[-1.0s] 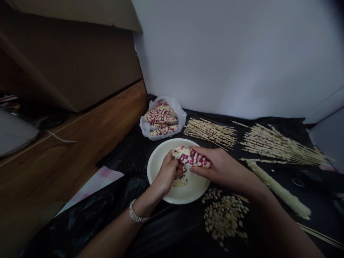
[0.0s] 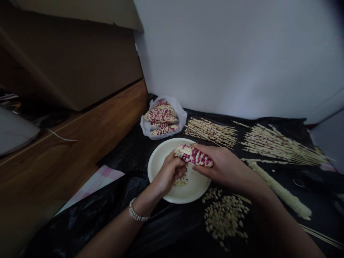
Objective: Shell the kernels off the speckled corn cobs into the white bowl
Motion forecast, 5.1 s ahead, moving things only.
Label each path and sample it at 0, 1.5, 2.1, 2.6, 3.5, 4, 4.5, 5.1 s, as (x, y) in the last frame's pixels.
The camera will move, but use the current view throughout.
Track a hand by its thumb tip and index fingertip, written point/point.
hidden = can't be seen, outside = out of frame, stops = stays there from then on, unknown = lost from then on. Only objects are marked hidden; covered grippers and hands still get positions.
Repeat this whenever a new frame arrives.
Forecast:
left hand: (185, 163)/(183, 158) (185, 163)/(184, 155) (184, 154)/(184, 155) (183, 156)/(181, 159) (181, 154)/(181, 157) (179, 148)/(178, 157) unknown

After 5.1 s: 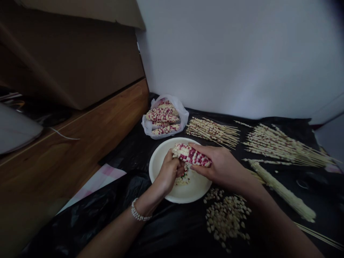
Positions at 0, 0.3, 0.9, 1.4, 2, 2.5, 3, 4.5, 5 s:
left hand: (182, 165)/(180, 155) (182, 152)/(182, 154) (182, 164)/(181, 158) (184, 153)/(182, 155) (183, 164)/(182, 157) (183, 151)/(183, 159) (183, 165)/(184, 155) (186, 155)/(184, 158) (184, 162)/(182, 160)
right hand: (194, 163)/(188, 146) (198, 160)/(191, 142) (195, 162)/(189, 145) (198, 161)/(191, 144) (198, 162)/(189, 144) (201, 161)/(191, 145) (201, 162)/(192, 145) (206, 162)/(196, 151) (205, 164)/(194, 152)

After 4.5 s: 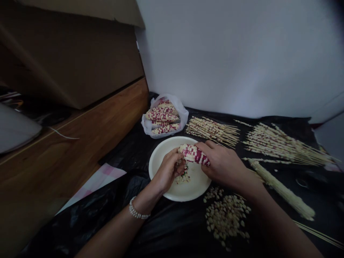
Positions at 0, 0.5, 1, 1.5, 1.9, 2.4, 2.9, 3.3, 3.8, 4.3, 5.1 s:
left hand: (186, 155)/(184, 157) (184, 161)/(182, 159) (183, 155)/(184, 156) (183, 164)/(183, 156) (183, 154)/(183, 155) (184, 164)/(185, 154) (185, 156)/(185, 157) (185, 162)/(186, 155) (184, 156)/(182, 156) (183, 158)/(180, 155) (185, 159)/(185, 155)

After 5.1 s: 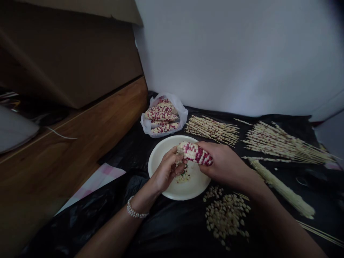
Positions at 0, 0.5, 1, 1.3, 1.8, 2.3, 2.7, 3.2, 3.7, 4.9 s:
purple and white speckled corn cob: (196, 153) (192, 157) (197, 158) (197, 149) (204, 139) (204, 140) (205, 139) (202, 140) (203, 140) (200, 141)
right hand: (204, 164)/(195, 155) (204, 165)/(196, 155) (207, 166)/(196, 157) (198, 154)/(205, 126) (202, 135)/(202, 127) (198, 139)/(200, 125) (200, 138)/(200, 126) (196, 142)/(200, 129) (197, 140)/(201, 125) (193, 142)/(200, 129)

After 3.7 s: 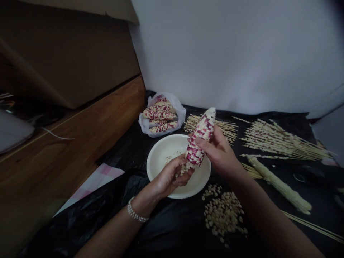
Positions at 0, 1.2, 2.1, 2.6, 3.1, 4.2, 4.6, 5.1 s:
purple and white speckled corn cob: (200, 138) (198, 140) (201, 138) (198, 139) (196, 139) (191, 141) (201, 136) (197, 141)
left hand: (189, 162)/(193, 162) (189, 171)/(189, 165) (190, 163)/(191, 163) (187, 159)/(193, 167) (187, 166)/(190, 167) (189, 163)/(189, 168) (192, 170)/(192, 161) (194, 166)/(195, 170)
right hand: (194, 139)/(199, 124) (190, 141)/(198, 127) (195, 134)/(195, 135) (190, 142)/(192, 134) (187, 144)/(189, 135) (182, 152)/(186, 138) (192, 140)/(196, 134) (184, 145)/(195, 139)

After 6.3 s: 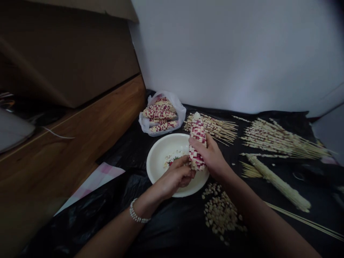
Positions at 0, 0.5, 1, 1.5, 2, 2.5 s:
purple and white speckled corn cob: (198, 141) (193, 141) (191, 143) (210, 132) (195, 128) hidden
left hand: (195, 175)/(195, 166) (194, 161)/(194, 166) (194, 169)/(192, 163) (189, 161)/(198, 153) (173, 135)/(181, 134) (156, 119)/(159, 111)
right hand: (188, 139)/(194, 138) (190, 139)/(189, 135) (190, 138)/(187, 135) (211, 123)/(205, 126) (187, 121)/(187, 124) unknown

